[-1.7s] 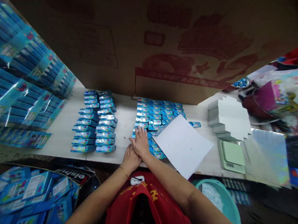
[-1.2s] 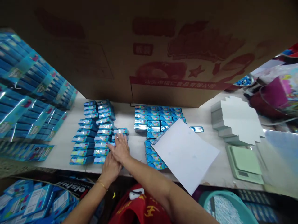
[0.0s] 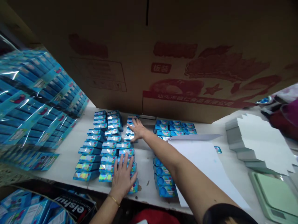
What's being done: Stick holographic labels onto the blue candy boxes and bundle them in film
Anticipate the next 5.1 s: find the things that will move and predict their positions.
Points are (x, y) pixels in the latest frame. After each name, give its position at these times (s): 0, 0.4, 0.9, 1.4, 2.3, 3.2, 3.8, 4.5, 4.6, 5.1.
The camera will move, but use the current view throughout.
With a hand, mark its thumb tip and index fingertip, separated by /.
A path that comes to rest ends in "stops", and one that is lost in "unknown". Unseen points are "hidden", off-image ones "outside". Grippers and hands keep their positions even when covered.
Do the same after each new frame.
white-backed label sheet: (205, 171) (193, 170) (196, 174) (208, 187) (200, 182) (200, 182) (196, 179) (189, 176) stops
small holographic label: hidden hidden hidden hidden (166, 129) (160, 120) (166, 120) (164, 119) stops
left hand: (135, 171)/(134, 157) (135, 171)/(133, 157) (205, 159)/(200, 157) (222, 164)/(223, 160) (163, 129)/(160, 128) (155, 121)/(154, 118) (180, 139)/(178, 139) (160, 126)/(160, 122) stops
right hand: (131, 142)/(127, 124) (172, 141)/(168, 126) (215, 188)/(201, 179) (229, 157)/(217, 150) (169, 129)/(170, 130) (166, 120)/(166, 120) (202, 148)/(195, 151) (167, 121)/(163, 120) (166, 120)/(163, 120) (164, 121)/(163, 121)

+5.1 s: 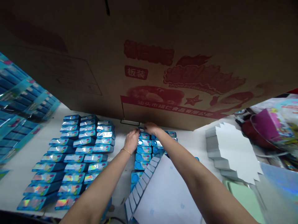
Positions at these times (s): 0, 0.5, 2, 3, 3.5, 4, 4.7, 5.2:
white-backed label sheet: (165, 193) (165, 193) (173, 209) (176, 210) (167, 211) (167, 211) (167, 211) (185, 220)
small holographic label: hidden hidden hidden (164, 160) (144, 146) (139, 136) (141, 134) (143, 135)
left hand: (139, 135)/(141, 130) (139, 135)/(140, 130) (166, 169)/(169, 166) (161, 164)/(163, 159) (141, 147)/(138, 142) (135, 135)/(133, 130) (134, 139)/(137, 135) (168, 172)/(167, 169)
right hand: (145, 129)/(144, 130) (145, 130)/(144, 128) (170, 165)/(163, 159) (174, 162)/(173, 166) (150, 145)/(149, 146) (145, 135)/(143, 136) (146, 141)/(142, 135) (178, 160)/(176, 161)

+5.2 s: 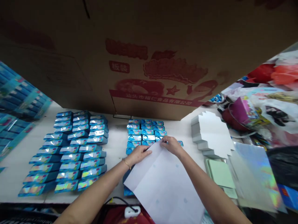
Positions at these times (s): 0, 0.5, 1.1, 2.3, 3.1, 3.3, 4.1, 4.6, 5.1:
white-backed label sheet: (164, 184) (174, 179) (171, 181) (161, 186) (161, 186) (161, 186) (158, 195) hidden hidden
small holographic label: hidden hidden (168, 143) (138, 134) (132, 133) (132, 132) hidden hidden hidden
left hand: (153, 151)/(153, 151) (167, 156)/(166, 153) (167, 152)/(167, 152) (132, 134)/(134, 132) (128, 132)/(126, 128) (127, 133)/(126, 130) (136, 156)/(137, 147) unknown
right hand: (163, 143)/(161, 144) (175, 154)/(169, 154) (170, 145)/(166, 140) (143, 132)/(144, 133) (137, 131)/(136, 132) (139, 131)/(138, 129) (168, 161)/(168, 155) unknown

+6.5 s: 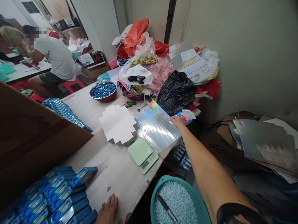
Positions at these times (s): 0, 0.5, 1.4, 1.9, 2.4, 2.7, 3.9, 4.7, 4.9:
holographic label sheet: (157, 127) (150, 101) (133, 148) (155, 132) (151, 155) (116, 189) outside outside outside
holographic label sheet: hidden hidden hidden (129, 147) (150, 134) (161, 126) stops
left hand: (115, 222)/(117, 198) (125, 166)/(124, 157) (114, 156)/(115, 158) (107, 150)/(109, 151) (54, 161)/(84, 140) (42, 202)/(48, 184) outside outside outside
right hand: (171, 118)/(170, 119) (176, 99)/(174, 101) (152, 139)/(154, 139) (164, 118)/(167, 121) (162, 128)/(164, 126) (133, 156)/(137, 155) outside (47, 202)/(62, 192) (51, 196)/(66, 188)

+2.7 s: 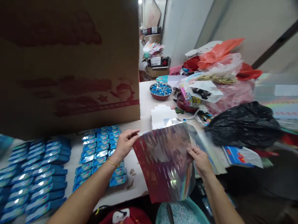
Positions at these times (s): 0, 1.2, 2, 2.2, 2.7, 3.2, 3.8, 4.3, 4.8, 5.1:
holographic label sheet: (165, 162) (109, 179) (123, 170) (126, 172) (122, 167) (123, 167) (120, 168) stops
small holographic label: hidden hidden hidden hidden hidden (94, 159) (86, 153) (75, 155) (84, 150) (87, 150)
left hand: (140, 136)/(140, 130) (78, 164)/(83, 166) (94, 155)/(97, 154) (95, 160)/(98, 155) (94, 156)/(95, 157) (92, 156)/(94, 158) (84, 156)/(89, 154) (64, 158)/(74, 156) (79, 151)/(80, 148) (84, 151)/(84, 149)
right hand: (187, 149)/(186, 151) (101, 157)/(105, 153) (114, 139)/(120, 140) (117, 138)/(122, 139) (98, 153)/(97, 150) (97, 160)/(94, 158) (86, 151)/(88, 153) (77, 150)/(81, 152) (86, 147)/(88, 149) (89, 147)/(90, 148)

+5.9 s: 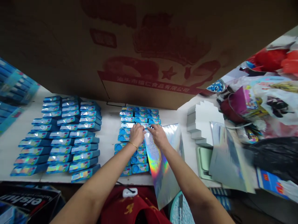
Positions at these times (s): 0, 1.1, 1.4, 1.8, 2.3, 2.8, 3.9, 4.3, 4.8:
small holographic label: hidden (136, 137) (123, 136) (123, 132) (124, 132) hidden hidden hidden hidden
small holographic label: hidden hidden hidden hidden hidden hidden (149, 143) (123, 143) (122, 138)
left hand: (146, 132)/(145, 131) (130, 136)/(131, 132) (113, 131)/(120, 132) (118, 132)/(116, 126) (119, 131)/(117, 127) (141, 134)/(141, 130) (141, 148)/(141, 137) (118, 142)/(120, 139) (116, 138)/(118, 137)
right hand: (151, 131)/(147, 128) (141, 136)/(142, 136) (130, 135)/(131, 135) (128, 131)/(127, 132) (130, 132)/(131, 130) (153, 130)/(148, 126) (154, 144)/(154, 146) (127, 143)/(129, 144) (126, 137)/(127, 140)

